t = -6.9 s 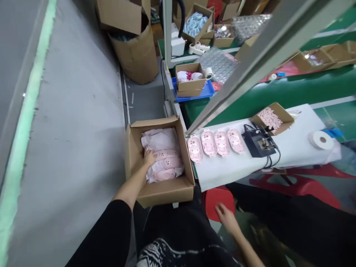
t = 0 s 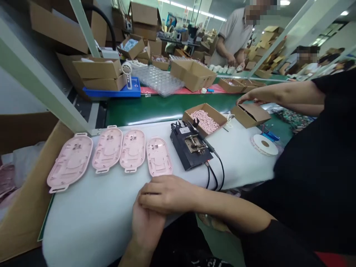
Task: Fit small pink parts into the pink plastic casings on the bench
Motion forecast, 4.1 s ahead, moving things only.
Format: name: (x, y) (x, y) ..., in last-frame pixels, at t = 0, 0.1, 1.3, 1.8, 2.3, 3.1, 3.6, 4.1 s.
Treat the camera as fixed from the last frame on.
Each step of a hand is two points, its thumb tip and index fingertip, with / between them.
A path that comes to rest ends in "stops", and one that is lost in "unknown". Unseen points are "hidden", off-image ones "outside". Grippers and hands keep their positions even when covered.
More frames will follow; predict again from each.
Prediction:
handful of small pink parts: hidden hidden (134, 188) (134, 188) (141, 192) hidden hidden hidden
right hand: (147, 202)/(141, 200) (146, 207)/(143, 202) (171, 120)/(172, 117) (175, 123)/(178, 120) (149, 112)/(150, 114) (153, 147)/(153, 147) (154, 147)/(155, 149) (157, 143)/(153, 140)

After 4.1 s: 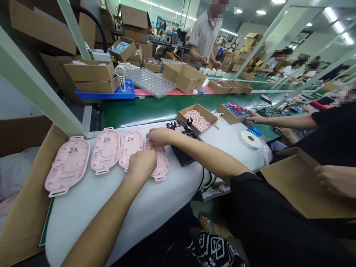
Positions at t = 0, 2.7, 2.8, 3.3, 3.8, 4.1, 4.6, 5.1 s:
handful of small pink parts: hidden hidden (136, 199) (121, 172) hidden hidden hidden hidden
left hand: (149, 157)/(152, 151) (151, 173)/(151, 177) (135, 182)/(141, 192) (125, 168)/(129, 164) (119, 166)/(123, 164) (119, 166)/(123, 165) (123, 165)/(127, 158) (123, 165)/(127, 153)
right hand: (154, 144)/(150, 142) (131, 205)/(132, 204) (135, 190)/(133, 187) (127, 150)/(122, 150) (128, 150)/(124, 153) (127, 149)/(126, 151) (128, 146)/(122, 145) (131, 147)/(125, 147)

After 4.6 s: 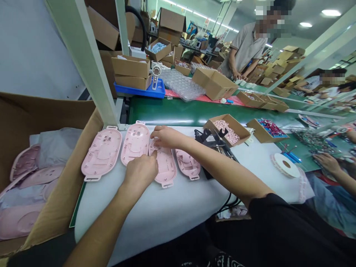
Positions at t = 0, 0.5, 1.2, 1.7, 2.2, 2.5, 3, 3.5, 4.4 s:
handful of small pink parts: hidden hidden hidden (137, 177) (137, 185) hidden hidden hidden hidden
left hand: (151, 160)/(154, 154) (151, 161)/(154, 148) (153, 158)/(158, 152) (133, 158)/(141, 159) (130, 162)/(141, 163) (131, 166)/(139, 171) (127, 172)/(128, 178) (126, 180)/(130, 184) (123, 155)/(131, 147)
right hand: (157, 143)/(150, 139) (159, 144)/(152, 143) (160, 145)/(154, 143) (144, 181)/(141, 172) (139, 183)/(138, 183) (138, 158)/(134, 155) (133, 135)/(130, 136) (131, 143)/(128, 144) (133, 139)/(127, 133)

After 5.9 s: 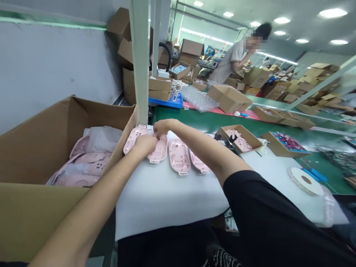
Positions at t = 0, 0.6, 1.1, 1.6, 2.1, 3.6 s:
left hand: (158, 147)/(155, 143) (153, 142)/(156, 140) (153, 136)/(156, 134) unknown
right hand: (159, 141)/(157, 135) (159, 141)/(158, 136) (161, 134)/(157, 130) (141, 148)/(139, 148) (145, 132)/(146, 133) (138, 133)/(138, 135)

